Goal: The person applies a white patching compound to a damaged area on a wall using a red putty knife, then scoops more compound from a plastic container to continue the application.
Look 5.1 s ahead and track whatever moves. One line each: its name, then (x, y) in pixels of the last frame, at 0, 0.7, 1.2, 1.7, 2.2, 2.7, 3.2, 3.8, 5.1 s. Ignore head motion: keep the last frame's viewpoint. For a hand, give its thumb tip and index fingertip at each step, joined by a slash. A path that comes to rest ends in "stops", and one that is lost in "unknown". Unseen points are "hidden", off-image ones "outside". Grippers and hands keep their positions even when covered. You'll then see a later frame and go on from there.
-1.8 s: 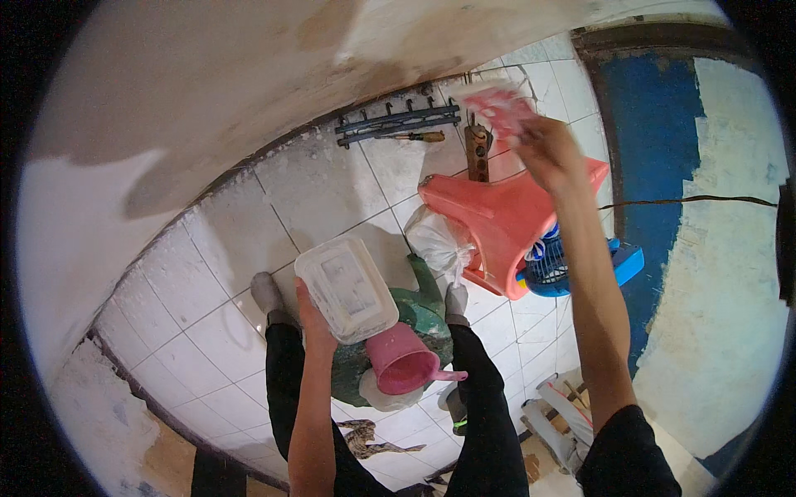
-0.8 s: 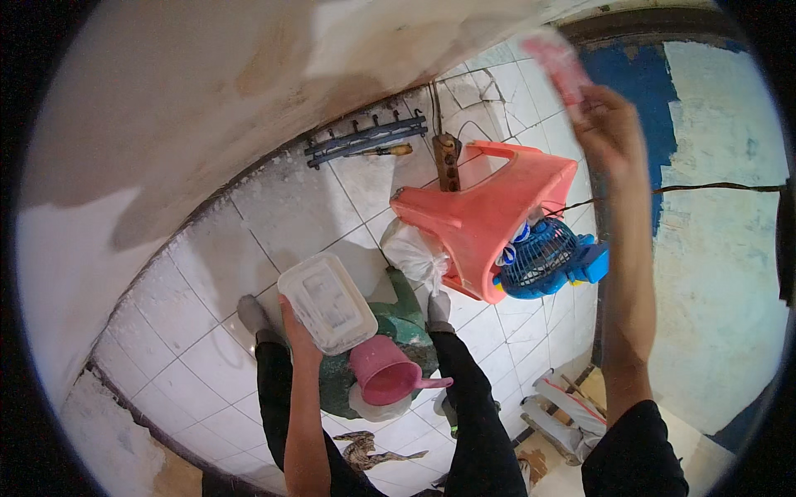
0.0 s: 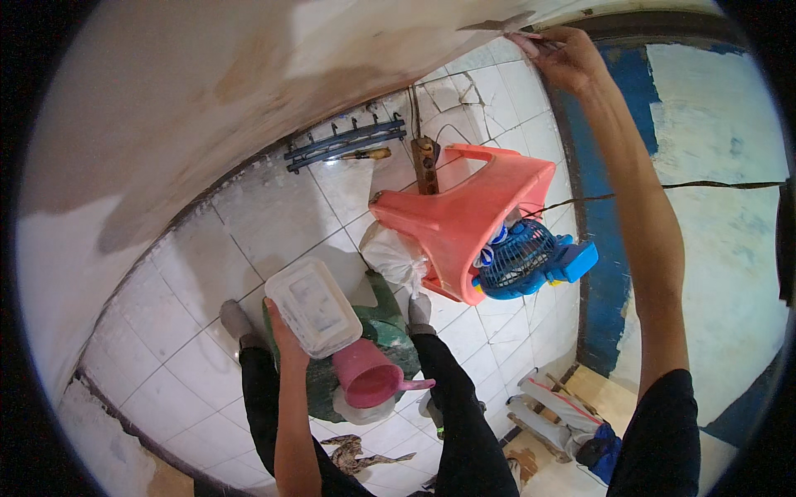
red putty knife: (527, 36) (547, 93) (481, 27) (205, 167) (451, 46) (511, 67) (567, 2) (404, 2) (626, 20)
white rectangular plastic container: (313, 307) (274, 375) (270, 399) (271, 416) (283, 419) (274, 421) (272, 423) (267, 424) (273, 449)
left hand: (265, 299)/(292, 281) (219, 377)/(238, 343) (213, 404)/(234, 368) (216, 419)/(236, 382) (229, 425)/(247, 391) (220, 429)/(236, 394) (215, 432)/(232, 395) (209, 433)/(228, 397) (213, 463)/(224, 426)
right hand: (540, 27)/(526, 24) (557, 91)/(551, 79) (457, 25)/(455, 21) (197, 207)/(214, 168) (475, 33)/(458, 31) (531, 63)/(509, 51) (597, 7)/outside outside (594, 39)/(608, 13)

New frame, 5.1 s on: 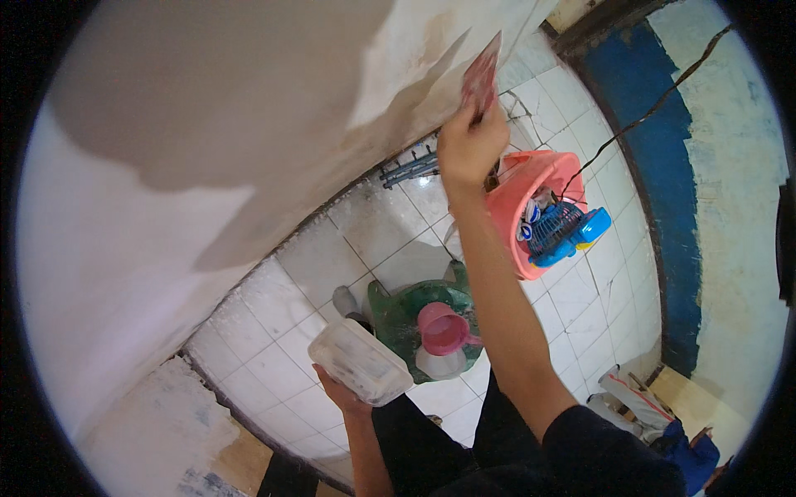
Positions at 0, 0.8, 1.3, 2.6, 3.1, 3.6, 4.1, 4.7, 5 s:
red putty knife: (481, 76) (304, 181) (237, 205) (636, 460) outside (449, 481) (458, 435) (421, 371) (423, 362)
white rectangular plastic container: (361, 362) (350, 389) (339, 423) (473, 461) (421, 482) (445, 452) (453, 442) (415, 377) (419, 368)
pink plastic water dipper: (443, 329) (443, 329) (443, 329) (443, 329) (443, 329) (443, 329) (443, 329) (447, 330) (465, 355)
left hand: (314, 367)/(330, 344) (305, 401)/(312, 368) (298, 441)/(303, 407) (407, 477)/(439, 444) (361, 483)/(393, 452) (395, 464)/(413, 433) (416, 458)/(427, 434) (386, 390)/(395, 369) (387, 382)/(398, 362)
right hand: (463, 100)/(474, 77) (322, 187)/(319, 177) (249, 239)/(256, 215) (656, 464)/(651, 455) outside (467, 485)/(471, 477) (500, 402)/(498, 398) (463, 329)/(470, 330) (481, 355)/(491, 361)

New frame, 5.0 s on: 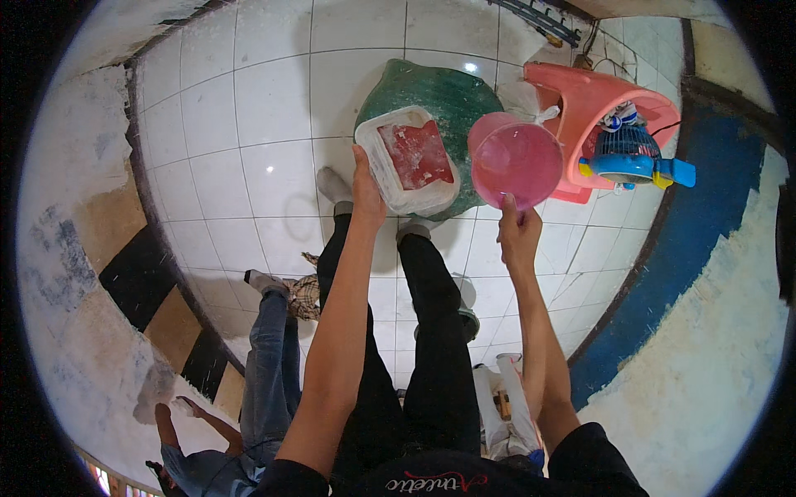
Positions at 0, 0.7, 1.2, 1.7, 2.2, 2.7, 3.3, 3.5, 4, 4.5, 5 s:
red putty knife: (418, 155) (441, 169) (438, 168) (441, 168) (419, 183) (389, 226) (422, 340) outside hidden hidden hidden
white rectangular plastic container: (407, 160) (430, 175) (429, 174) (430, 174) (404, 187) (372, 229) (400, 302) (387, 422) outside hidden hidden
pink plastic water dipper: (515, 162) (521, 180) (512, 175) (517, 174) (492, 143) (472, 143) stops
left hand: (353, 145)/(381, 139) (376, 156)/(406, 149) (377, 156)/(407, 148) (377, 155)/(409, 149) (341, 178)/(367, 164) (309, 216)/(341, 196) (292, 285)/(353, 240) (229, 395)/(311, 326) unknown
right hand: (507, 194)/(504, 217) (508, 217)/(509, 220) (501, 213)/(504, 215) (505, 213)/(499, 225) (502, 171)/(499, 177) (488, 165)/(487, 178) (453, 383)/(469, 322) outside unknown

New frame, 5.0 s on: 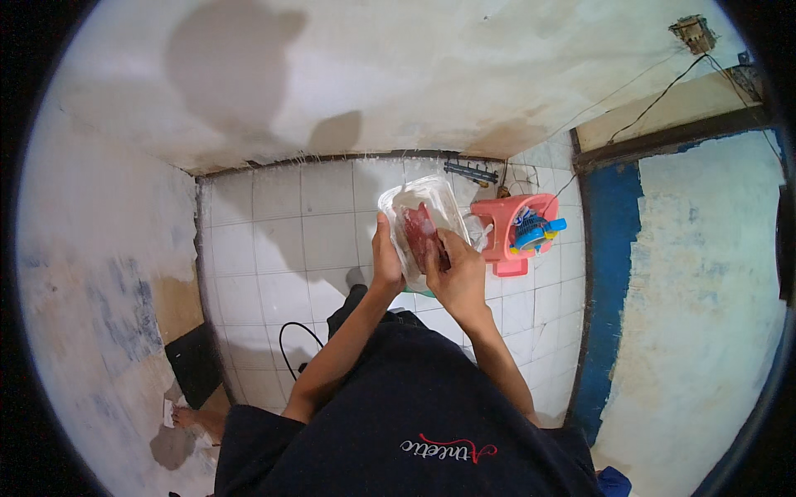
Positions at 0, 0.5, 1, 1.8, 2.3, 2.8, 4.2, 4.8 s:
red putty knife: (420, 231) (391, 218) (381, 202) (369, 121) (363, 100) (369, 75) (311, 65) (313, 76)
white rectangular plastic container: (422, 230) (398, 214) (376, 220) (368, 172) (371, 133) (360, 119) (325, 100) (323, 101)
left hand: (375, 215)/(407, 205) (346, 220)/(373, 200) (333, 219)/(360, 199) (323, 164)/(348, 152) (333, 120)/(359, 110) (319, 102)/(348, 97) (285, 82)/(319, 82) (283, 85)/(315, 83)
right hand: (437, 243)/(440, 234) (404, 252)/(403, 228) (397, 226)/(394, 214) (384, 129)/(387, 123) (382, 94)/(386, 92) (379, 73)/(381, 72) (325, 66)/(322, 57) (323, 80)/(327, 73)

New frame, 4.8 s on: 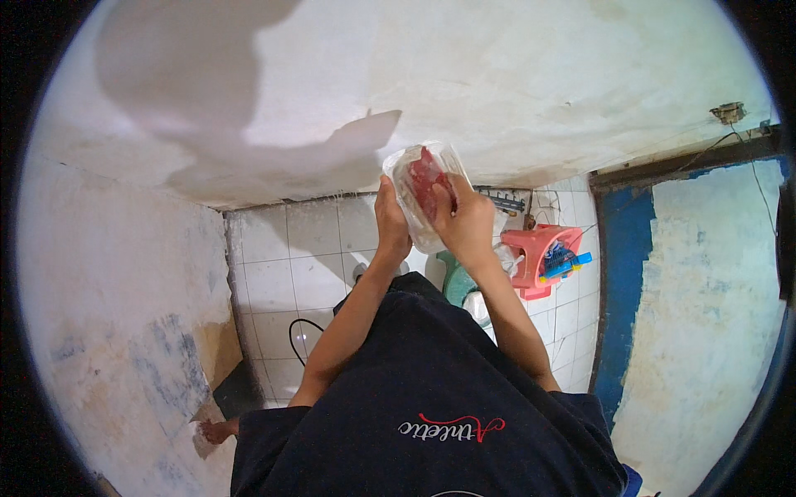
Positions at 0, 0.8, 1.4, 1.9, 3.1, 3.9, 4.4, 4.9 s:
red putty knife: (428, 181) (423, 187) (420, 187) (417, 184) (457, 185) (451, 180) (439, 192) (447, 196)
white rectangular plastic container: (425, 196) (426, 194) (420, 194) (423, 192) (426, 195) (416, 184) (403, 178) (420, 190)
left hand: (382, 177)/(409, 169) (378, 176)/(414, 165) (377, 175)/(411, 165) (376, 174)/(413, 162) (358, 189)/(413, 160) (356, 190)/(399, 152) (344, 193)/(384, 152) (355, 198)/(394, 160)
right hand: (442, 191)/(444, 181) (431, 199)/(435, 182) (433, 194)/(437, 178) (432, 195)/(434, 179) (477, 198)/(473, 186) (470, 190)/(475, 184) (450, 204)/(460, 199) (458, 215)/(468, 208)

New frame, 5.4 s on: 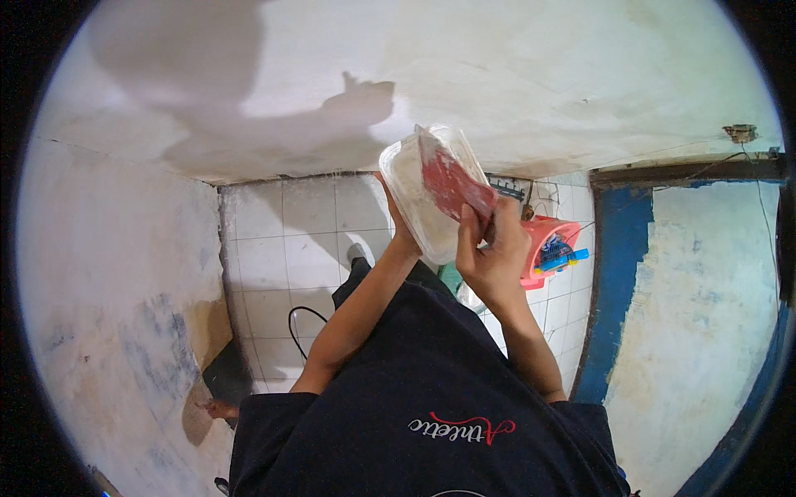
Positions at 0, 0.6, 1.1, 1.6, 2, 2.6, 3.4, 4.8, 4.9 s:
red putty knife: (450, 181) (474, 184) (460, 198) (488, 186) (457, 196) (461, 196) (432, 199) (451, 198) (447, 203)
white rectangular plastic container: (433, 193) (441, 202) (447, 197) (450, 196) (447, 202) (447, 209) (431, 205) stops
left hand: (372, 178)/(424, 153) (401, 172)/(441, 156) (396, 180)/(442, 167) (399, 178)/(446, 163) (402, 180)/(441, 164) (410, 184)/(444, 168) (394, 191)/(420, 172) (394, 191)/(422, 172) (397, 190)/(427, 172)
right hand: (468, 208)/(478, 204) (486, 202)/(496, 200) (473, 223)/(484, 223) (496, 214)/(509, 218) (472, 203)/(479, 195) (466, 205)/(469, 192) (441, 215)/(447, 204) (458, 210)/(465, 202) (458, 210)/(463, 202)

